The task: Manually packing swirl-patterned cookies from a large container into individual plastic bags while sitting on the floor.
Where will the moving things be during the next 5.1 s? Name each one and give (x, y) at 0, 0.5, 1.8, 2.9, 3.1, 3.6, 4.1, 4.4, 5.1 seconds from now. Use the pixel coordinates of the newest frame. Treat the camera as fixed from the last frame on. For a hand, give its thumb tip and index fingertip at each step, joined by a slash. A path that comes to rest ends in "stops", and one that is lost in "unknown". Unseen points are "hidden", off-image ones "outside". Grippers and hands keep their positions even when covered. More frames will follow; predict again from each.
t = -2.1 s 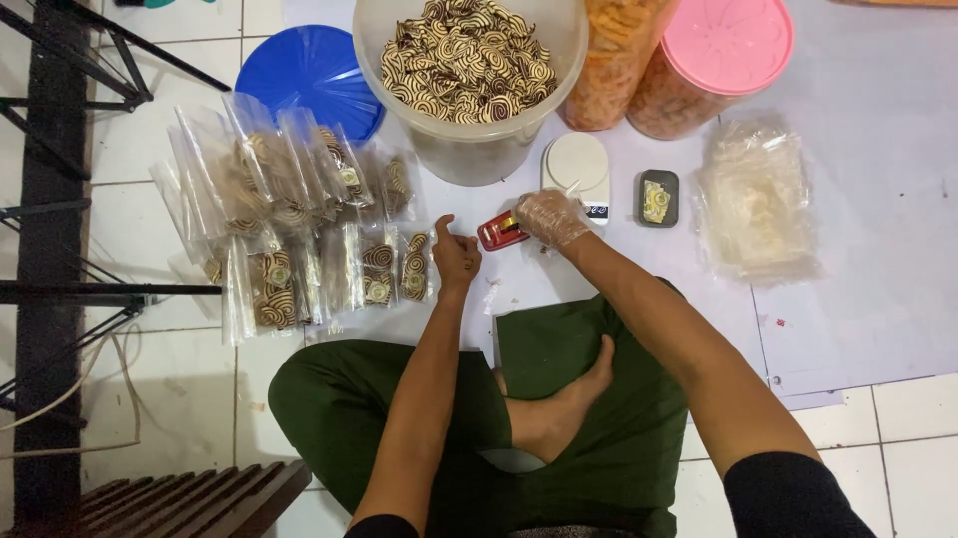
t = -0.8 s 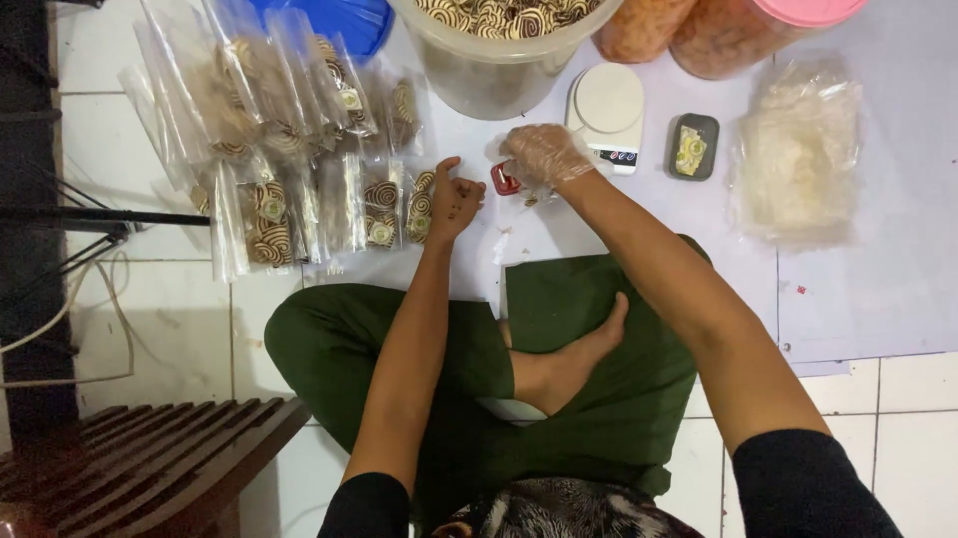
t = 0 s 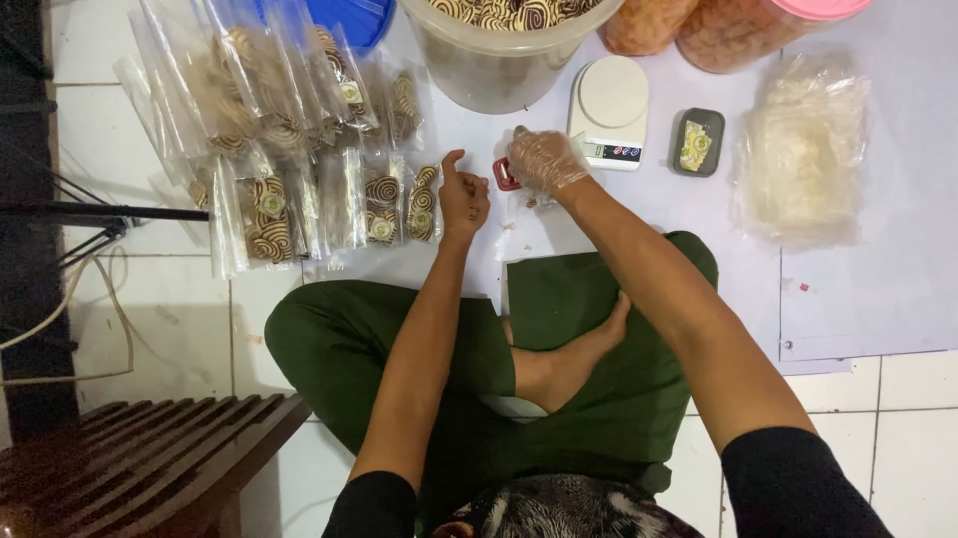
red tape dispenser: (512, 173) (508, 172) (544, 154) stops
clear bag filled with swirl cookies: hidden hidden (652, 353) (644, 308) (638, 286) (627, 279) (625, 262) (621, 261) (619, 275)
left hand: (479, 180)/(459, 153) (471, 181)/(453, 154) (612, 285)/(506, 191) (671, 255)/(624, 156) (633, 250)/(585, 171) (588, 279)/(547, 182) (587, 285)/(600, 262) (604, 283)/(622, 258) (629, 274)/(626, 259)
right hand: (512, 164)/(524, 145) (509, 161)/(519, 144) (639, 322)/(607, 279) (651, 302)/(662, 243) (661, 291)/(699, 210) (648, 286)/(650, 247) (665, 287)/(657, 275) (660, 292)/(664, 278) (654, 303)/(646, 294)

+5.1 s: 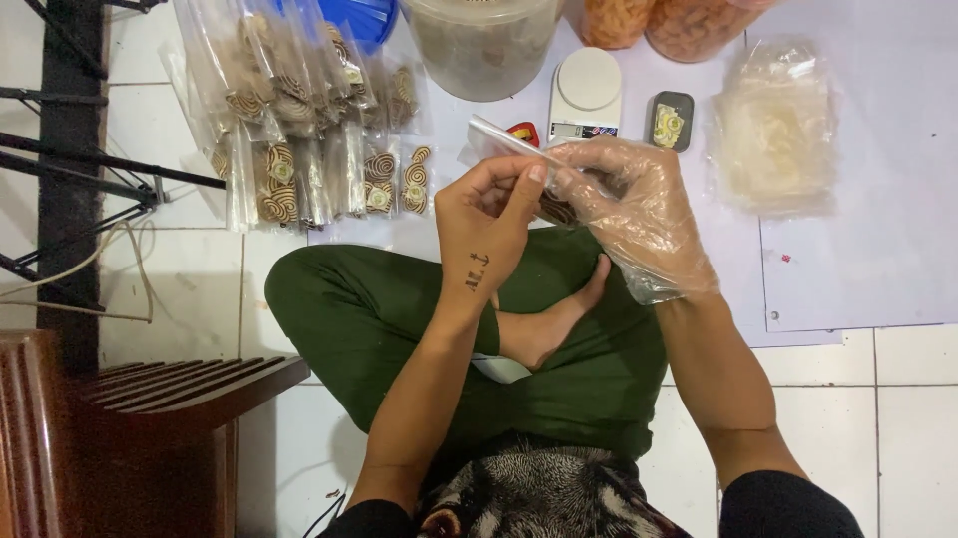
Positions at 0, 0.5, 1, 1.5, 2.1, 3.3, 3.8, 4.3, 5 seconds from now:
clear bag filled with swirl cookies: (536, 173) (560, 188) (635, 207) (601, 229) (568, 241) (343, 176) (305, 164) (314, 167) (336, 176)
left hand: (540, 167)/(542, 162) (558, 184)/(547, 195) (461, 194)/(449, 193) (458, 176)/(453, 155) (480, 196)/(483, 184) (308, 186)/(320, 186) (289, 183)/(293, 164) (317, 185)/(281, 173) (551, 213)/(557, 203)
right hand: (549, 171)/(542, 164) (566, 176)/(566, 169) (663, 199)/(663, 202) (621, 206)/(615, 206) (585, 218)/(583, 216) (577, 197)/(577, 170) (589, 209)/(582, 204) (586, 223)/(580, 213) (788, 214)/(820, 194)

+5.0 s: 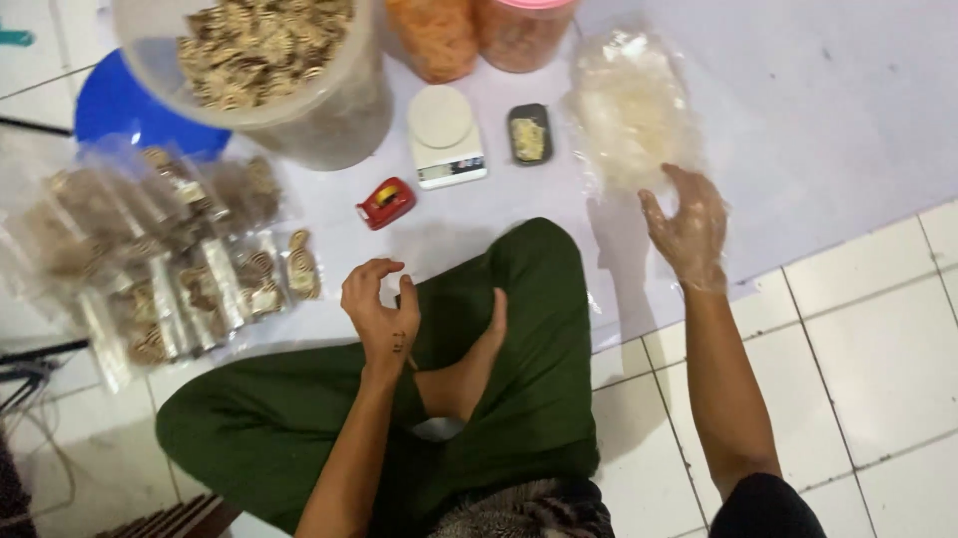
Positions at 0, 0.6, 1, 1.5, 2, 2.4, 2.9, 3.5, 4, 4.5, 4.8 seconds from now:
empty clear plastic bag: hidden (627, 116) (649, 120) (523, 269) (410, 395) (431, 413) (446, 412) (451, 438) (452, 423) (453, 435) (464, 410)
left hand: (404, 275)/(404, 267) (424, 256)/(418, 248) (422, 243)/(417, 237) (491, 249)/(465, 193) (335, 350)/(303, 379) (389, 374)/(413, 354) (473, 354)/(436, 306) (462, 353)/(449, 357) (454, 351)/(434, 338) (464, 347)/(430, 352) (473, 349)/(464, 299)
right hand: (642, 195)/(664, 167) (616, 128)/(642, 99) (674, 101)/(694, 67) (573, 194)/(505, 247) (720, 151)/(541, 67) (573, 197)/(451, 33) (551, 215)/(458, 61) (532, 214)/(500, 75) (351, 198)/(429, 94) (371, 199)/(452, 102) (399, 199)/(436, 107)

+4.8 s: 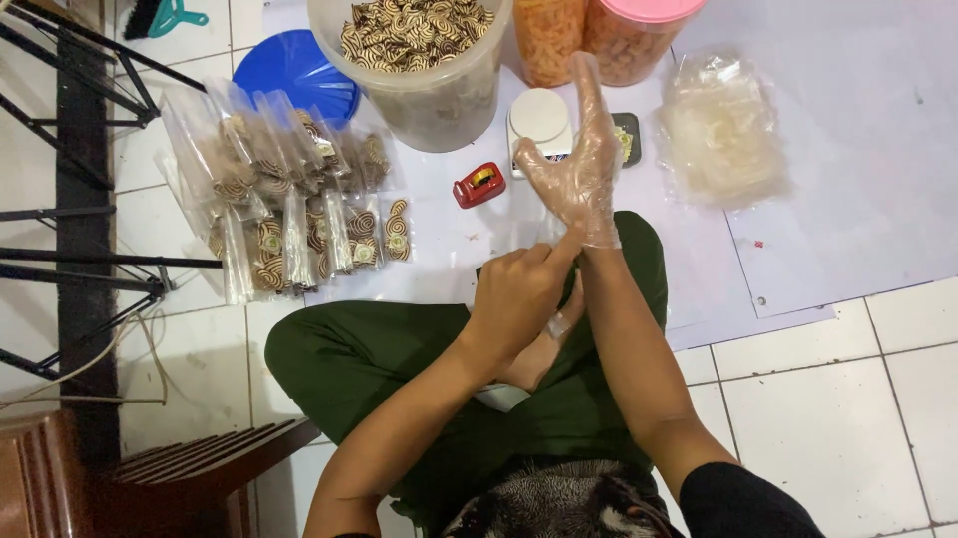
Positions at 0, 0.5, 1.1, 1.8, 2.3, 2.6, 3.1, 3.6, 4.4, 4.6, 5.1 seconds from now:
empty clear plastic bag: (555, 321) (552, 326) (552, 309) (555, 362) (557, 396) (571, 417) (520, 269) (518, 243) (450, 257) (430, 252) (418, 237)
left hand: (569, 272)/(575, 216) (575, 250)/(565, 220) (562, 230)/(546, 249) (574, 297)/(566, 262) (579, 299)/(574, 293) (611, 319)/(600, 319) (489, 256)/(453, 235) (463, 241)/(459, 220) (368, 237)/(334, 213) (402, 232)/(367, 204) (416, 227)/(411, 227)
right hand: (525, 146)/(581, 61) (486, 199)/(491, 149) (445, 220)/(446, 126) (506, 135)/(545, 65) (671, 139)/(602, 59) (781, 158)/(692, 120) (653, 234)/(584, 205) (573, 230)/(577, 243) (464, 233)/(480, 237) (430, 254)/(445, 253) (412, 249)/(425, 255)

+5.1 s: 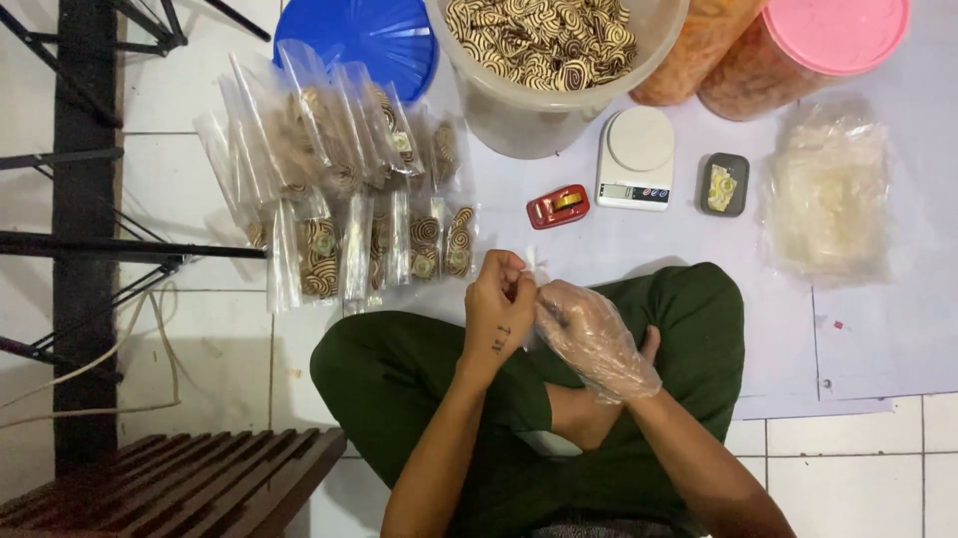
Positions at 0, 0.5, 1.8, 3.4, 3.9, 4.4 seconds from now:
empty clear plastic bag: (533, 291) (537, 305) (470, 194) (480, 181) (474, 169) (477, 171)
left hand: (529, 276)/(522, 273) (541, 308)/(512, 259) (446, 185)/(465, 163) (473, 164)/(468, 136) (466, 158)/(456, 124) (472, 160)/(457, 126)
right hand: (528, 309)/(542, 319) (543, 336)/(566, 346) (585, 32)/(570, 36) (587, 10)/(577, 19) (606, 60)/(610, 60) (611, 58)/(615, 39)

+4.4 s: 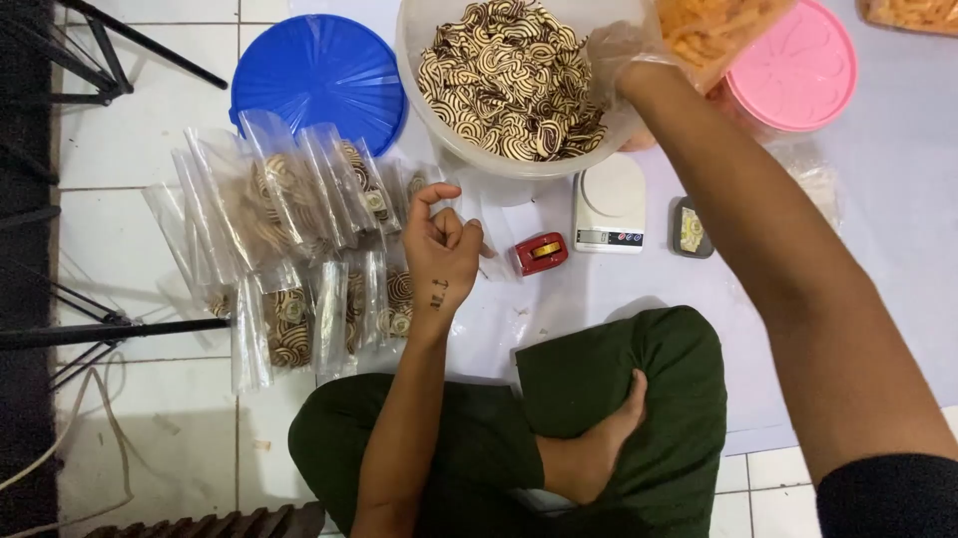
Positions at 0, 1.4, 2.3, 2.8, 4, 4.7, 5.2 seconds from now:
empty clear plastic bag: (482, 236) (485, 227) (478, 205) (477, 213) (476, 222) stops
left hand: (476, 224)/(460, 189) (481, 226)/(461, 187) (465, 212)/(438, 180) (465, 219)/(441, 181) stops
right hand: (604, 91)/(607, 70) (488, 208)/(488, 195) (546, 182)/(549, 119) (543, 88)/(531, 63) (562, 128)/(557, 106) (555, 150)/(562, 139) (571, 126)/(565, 117)

